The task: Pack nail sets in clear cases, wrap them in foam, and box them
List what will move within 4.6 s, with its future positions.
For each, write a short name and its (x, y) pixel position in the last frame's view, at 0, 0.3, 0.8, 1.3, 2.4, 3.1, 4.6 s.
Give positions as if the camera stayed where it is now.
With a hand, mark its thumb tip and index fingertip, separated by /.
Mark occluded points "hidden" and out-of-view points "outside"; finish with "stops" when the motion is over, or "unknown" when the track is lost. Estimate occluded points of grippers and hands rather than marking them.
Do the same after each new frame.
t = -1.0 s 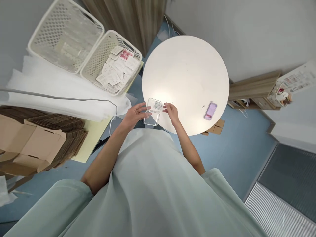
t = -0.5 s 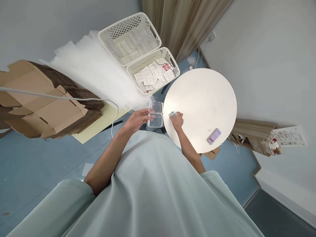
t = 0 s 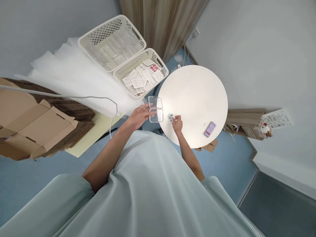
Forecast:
clear plastic hinged case: (156, 109) (173, 115) (189, 127) (186, 128) (180, 127) (181, 126) (165, 117)
card of teal press-on nails: (171, 118) (190, 119) (197, 133) (189, 134) (179, 133) (184, 128) (166, 117)
left hand: (155, 113)/(154, 105) (173, 117)/(172, 109) (191, 131)/(190, 123) (187, 131)/(188, 122) (179, 127)/(179, 122) (183, 123)/(182, 119) (165, 119)/(161, 116)
right hand: (174, 118)/(175, 118) (191, 120)/(192, 121) (197, 133)/(195, 132) (190, 132)/(189, 129) (196, 120)/(189, 120) (187, 134)/(187, 131) (167, 119)/(166, 122)

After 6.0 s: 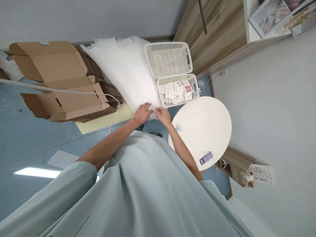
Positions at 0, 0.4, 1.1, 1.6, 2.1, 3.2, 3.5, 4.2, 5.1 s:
white foam wrapping sheet: (129, 74) (129, 72) (129, 74) (130, 72) (183, 132) (195, 148) (191, 136) (189, 126) (187, 123)
left hand: (150, 116)/(154, 113) (146, 115)/(151, 109) (145, 116)/(152, 109) (151, 109)/(157, 105) (184, 124)/(188, 122) (217, 142)/(219, 141) (211, 134)/(215, 131) (192, 138)/(196, 133) (172, 132)/(179, 128)
right hand: (155, 110)/(154, 110) (153, 116)/(154, 113) (153, 119)/(153, 120) (168, 122)/(166, 122) (214, 149)/(210, 148) (202, 183)/(199, 180) (182, 164)/(181, 161) (176, 141)/(173, 139) (176, 143)/(185, 138)

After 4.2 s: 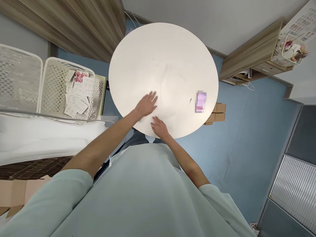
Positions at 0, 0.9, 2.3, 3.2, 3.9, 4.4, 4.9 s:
clear plastic hinged case: hidden (139, 118) (156, 125) hidden (154, 125) hidden hidden
card of teal press-on nails: hidden (140, 119) (157, 125) hidden hidden hidden hidden
white foam wrapping sheet: (160, 92) (153, 94) (163, 95) (153, 95) (153, 96) (154, 101) (156, 101)
left hand: (159, 107)/(159, 97) (139, 124)/(142, 113) (152, 128)/(158, 119) (148, 122)/(150, 125) (150, 122)/(149, 123) (154, 127)/(155, 117) (152, 132)/(158, 122)
right hand: (152, 126)/(151, 125) (158, 125)/(160, 111) (171, 128)/(173, 127) (151, 129)/(151, 131) (158, 124)/(160, 124) (158, 124)/(159, 125) (157, 124)/(159, 128)

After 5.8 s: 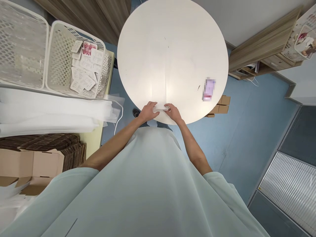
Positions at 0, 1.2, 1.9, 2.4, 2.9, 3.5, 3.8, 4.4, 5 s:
white foam wrapping sheet: (159, 89) (159, 85) (160, 93) (160, 92) (163, 92) (164, 90) (163, 91) (162, 100) (161, 94)
left hand: (158, 112)/(158, 103) (158, 108)/(160, 94) (157, 111)/(154, 102) (155, 101)/(155, 101) (157, 105)/(157, 93) (156, 103)/(159, 96) (156, 108)/(163, 98) (157, 113)/(159, 104) (155, 100)/(155, 101)
right hand: (165, 110)/(163, 106) (163, 105)/(160, 96) (162, 112)/(162, 106) (166, 104)/(166, 103) (163, 101)/(163, 98) (165, 100)/(166, 98) (160, 105)/(164, 97) (161, 114)/(163, 106) (165, 101)/(166, 105)

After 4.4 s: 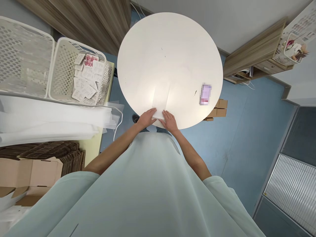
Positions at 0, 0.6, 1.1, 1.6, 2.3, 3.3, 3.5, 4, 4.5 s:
white foam wrapping sheet: (160, 105) (160, 100) (161, 100) (159, 110) (159, 103) (160, 101) (164, 100) (160, 102) (138, 103)
left hand: (156, 119)/(157, 110) (154, 106)/(153, 107) (155, 107)/(161, 100) (155, 121)/(158, 113) (156, 106)/(152, 102) (161, 106)/(159, 102) (164, 107)/(162, 100) (156, 108)/(158, 100) (137, 112)/(138, 101)
right hand: (159, 119)/(161, 112) (163, 106)/(164, 110) (163, 107)/(160, 102) (159, 122)/(158, 115) (164, 107)/(165, 102) (163, 105)/(162, 106) (170, 103)/(168, 104) (165, 106)/(165, 103) (146, 107)/(146, 104)

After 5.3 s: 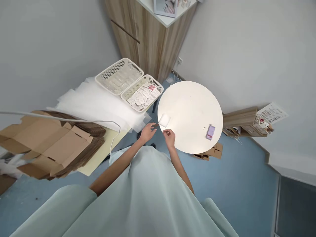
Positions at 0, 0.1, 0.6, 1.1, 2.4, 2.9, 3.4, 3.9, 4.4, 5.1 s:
flat brown cardboard box blank: (59, 150) (59, 150) (59, 150) (65, 152) (27, 150) (47, 144) (148, 145) (189, 123) (187, 127) (185, 127)
left hand: (155, 129)/(156, 124) (154, 135)/(155, 129) (126, 144)/(125, 137) (87, 150)/(85, 143) (37, 154)/(54, 142) (62, 162)/(76, 148) (146, 154)/(160, 153) (179, 139)/(187, 139) (178, 139)/(182, 138) (173, 136)/(174, 136)
right hand: (164, 132)/(164, 132) (162, 134)/(162, 135) (145, 145)/(145, 144) (116, 149)/(118, 148) (85, 153)/(88, 154) (91, 131)/(104, 135) (170, 149)/(172, 142) (197, 137)/(194, 135) (194, 138)/(192, 138) (188, 131)/(191, 126)

